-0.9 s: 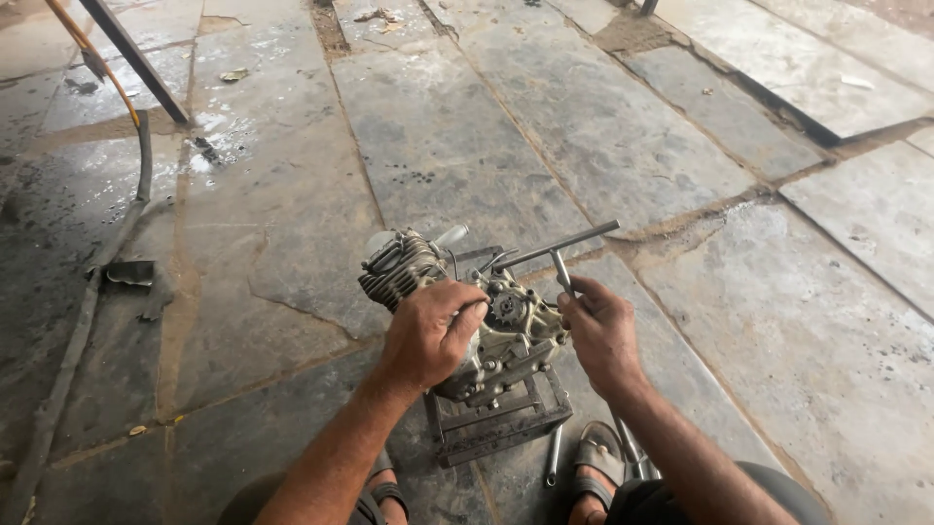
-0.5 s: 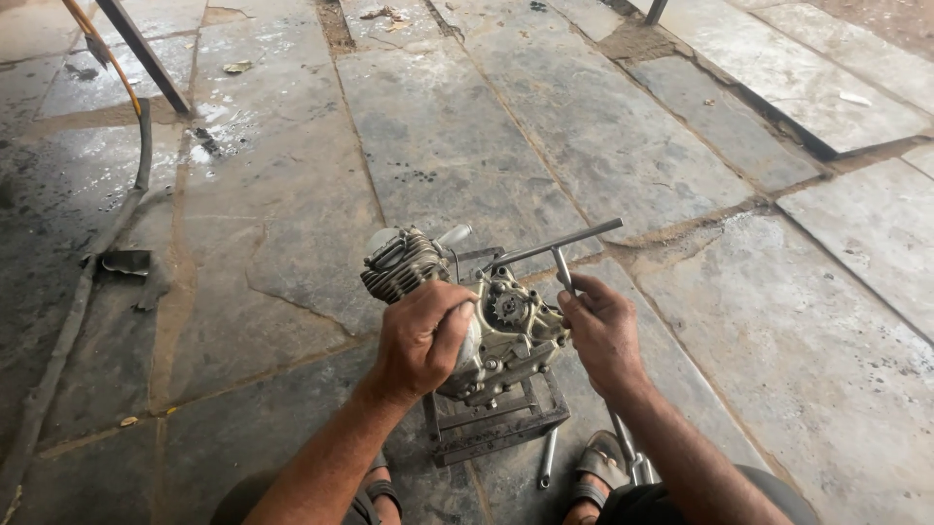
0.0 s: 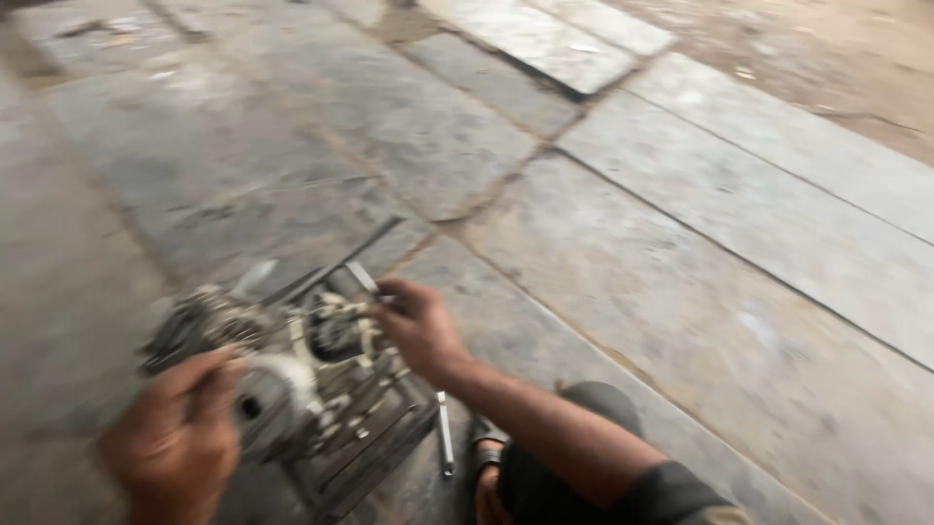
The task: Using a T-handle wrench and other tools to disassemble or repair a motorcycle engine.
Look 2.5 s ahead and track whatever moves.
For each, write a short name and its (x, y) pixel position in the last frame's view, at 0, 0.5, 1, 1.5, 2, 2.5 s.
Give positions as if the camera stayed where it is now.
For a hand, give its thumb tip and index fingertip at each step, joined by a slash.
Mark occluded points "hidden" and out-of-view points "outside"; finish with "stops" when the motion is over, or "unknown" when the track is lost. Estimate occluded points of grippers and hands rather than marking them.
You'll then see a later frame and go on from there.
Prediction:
metal T-handle socket wrench: (387, 314) (405, 318) (429, 279) (480, 264) (455, 285) (448, 294)
left hand: (228, 367)/(220, 356) (299, 432)/(303, 408) (274, 438)/(246, 372) (214, 430)/(209, 387) (305, 470)/(293, 467) (125, 461)/(126, 458)
right hand: (373, 307)/(376, 286) (375, 293)/(376, 283) (411, 257)/(406, 246) (473, 231)/(463, 219) (446, 252)/(439, 240) (436, 273)/(425, 262)

